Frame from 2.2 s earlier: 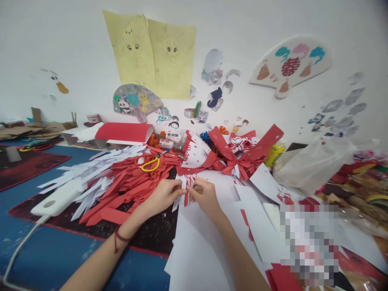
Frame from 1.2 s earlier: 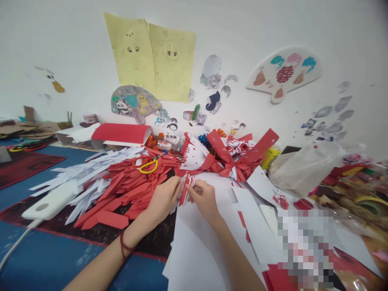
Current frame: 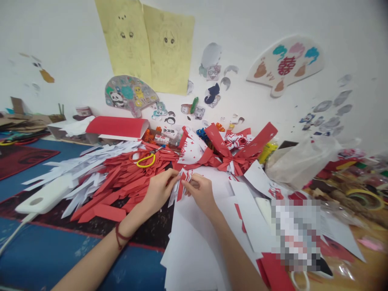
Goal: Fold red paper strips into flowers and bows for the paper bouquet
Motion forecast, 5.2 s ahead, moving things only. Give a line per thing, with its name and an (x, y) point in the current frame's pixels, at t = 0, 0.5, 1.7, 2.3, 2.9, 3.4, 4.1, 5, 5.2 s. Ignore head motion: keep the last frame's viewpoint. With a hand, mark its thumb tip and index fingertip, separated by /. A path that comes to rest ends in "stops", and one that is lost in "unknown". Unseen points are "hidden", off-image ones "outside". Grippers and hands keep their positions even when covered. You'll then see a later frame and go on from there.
red and white folded paper strip bundle: (183, 182) (183, 181) (185, 179) (184, 182) (183, 181) (191, 178) (193, 179) (184, 182) (183, 182)
left hand: (178, 177)/(178, 178) (180, 178)/(177, 184) (185, 180)/(183, 181) (185, 182)/(180, 183) (183, 179)/(180, 180) (190, 192)/(187, 191) (190, 190)/(185, 195) (184, 184)/(180, 187) (184, 184)/(180, 186)
right hand: (184, 180)/(186, 187) (184, 180)/(190, 190) (188, 177)/(192, 187) (184, 180)/(190, 187) (186, 179)/(188, 185) (196, 173)/(199, 183) (199, 172)/(201, 181) (186, 180)/(189, 188) (187, 179)/(191, 187)

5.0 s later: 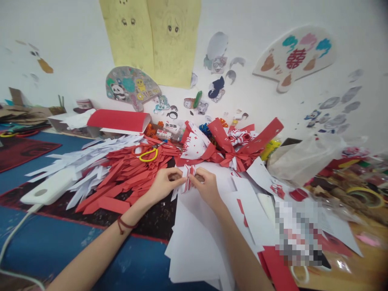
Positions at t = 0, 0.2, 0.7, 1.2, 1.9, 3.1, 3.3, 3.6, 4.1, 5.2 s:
left hand: (188, 179)/(184, 181) (188, 178)/(184, 180) (190, 182)/(185, 184) (188, 182)/(182, 186) (188, 179)/(184, 182) (187, 179)/(183, 182) (187, 179)/(183, 182) (185, 179)/(181, 183) (186, 182)/(179, 187) (143, 174)/(140, 173)

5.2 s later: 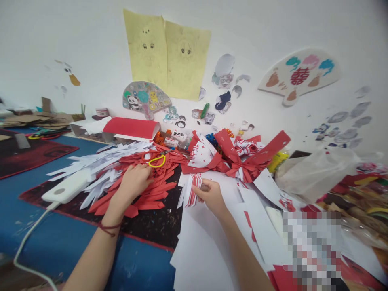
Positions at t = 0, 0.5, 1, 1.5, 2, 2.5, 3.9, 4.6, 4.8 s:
red paper strip: hidden (148, 169) (186, 179) (187, 179) (187, 180) (187, 181) (189, 180) hidden hidden
left hand: (152, 179)/(149, 178) (153, 172)/(151, 174) (186, 178)/(186, 177) (190, 181)/(189, 180) (189, 183)/(188, 184) (187, 182)/(184, 186) (191, 180)/(190, 177) (189, 182)/(190, 180) (190, 182)/(191, 180)
right hand: (193, 187)/(195, 189) (192, 186)/(196, 190) (191, 186)/(193, 188) (194, 183)/(199, 190) (195, 184)/(201, 193) (193, 186)/(199, 196) (197, 184)/(201, 192) (196, 184)/(199, 191) (196, 185)/(196, 188)

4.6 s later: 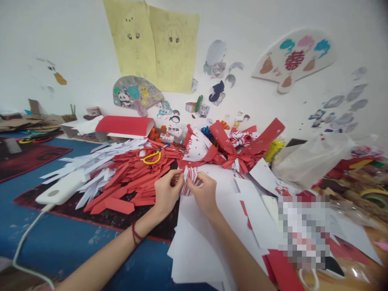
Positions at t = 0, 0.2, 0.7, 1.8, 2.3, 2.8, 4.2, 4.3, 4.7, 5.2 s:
left hand: (183, 176)/(183, 174) (184, 176)/(185, 174) (184, 178)/(186, 173) (189, 179)/(187, 178) (185, 176)/(184, 177) (189, 182)/(188, 181) (189, 189)/(183, 190) (188, 188)/(182, 190) (190, 189)/(184, 184) (189, 187)/(186, 182)
right hand: (190, 178)/(193, 185) (190, 178)/(190, 182) (191, 179)/(193, 184) (189, 179)/(188, 178) (188, 178)/(189, 181) (194, 177)/(197, 184) (186, 183)/(189, 188) stops

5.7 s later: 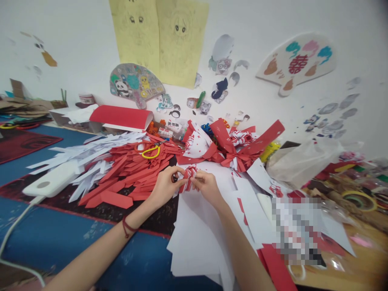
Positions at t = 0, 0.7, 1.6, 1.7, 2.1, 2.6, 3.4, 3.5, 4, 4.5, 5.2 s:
left hand: (187, 179)/(185, 176) (189, 181)/(186, 178) (190, 182)/(185, 179) (189, 181)/(184, 181) (185, 179)/(181, 181) (189, 180)/(183, 179) (193, 180)/(189, 171) (192, 179)/(188, 174) (192, 178)/(189, 178) (193, 177)/(194, 180) (186, 178)/(182, 180)
right hand: (190, 177)/(193, 187) (190, 176)/(191, 186) (190, 174)/(194, 185) (189, 174)/(193, 186) (189, 174)/(192, 184) (193, 172)/(195, 182) (189, 175)/(189, 181) (187, 177)/(187, 181) (189, 178)/(188, 183) (195, 172)/(190, 171) (193, 173)/(191, 169)

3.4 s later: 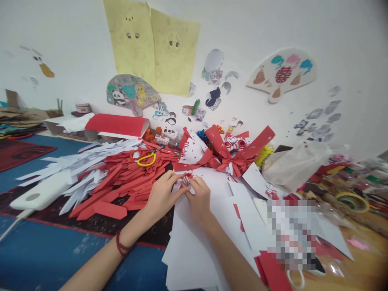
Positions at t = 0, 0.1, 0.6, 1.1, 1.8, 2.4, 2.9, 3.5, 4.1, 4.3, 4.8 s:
left hand: (187, 186)/(184, 178) (187, 186)/(183, 181) (186, 185)/(184, 185) (187, 184)/(189, 187) (181, 184)/(177, 187) (182, 186)/(176, 190) (183, 186)/(183, 184) (182, 183)/(186, 182) (183, 190)/(183, 181) (181, 189)/(183, 184) (178, 182)/(180, 180)
right hand: (184, 182)/(184, 188) (182, 184)/(182, 188) (184, 184)/(183, 190) (189, 178)/(185, 177) (187, 180)/(186, 176) (185, 184)/(184, 181) (187, 182)/(185, 180) (188, 182)/(186, 180) (188, 182)/(186, 180) (188, 183)/(185, 182) (189, 181)/(186, 173)

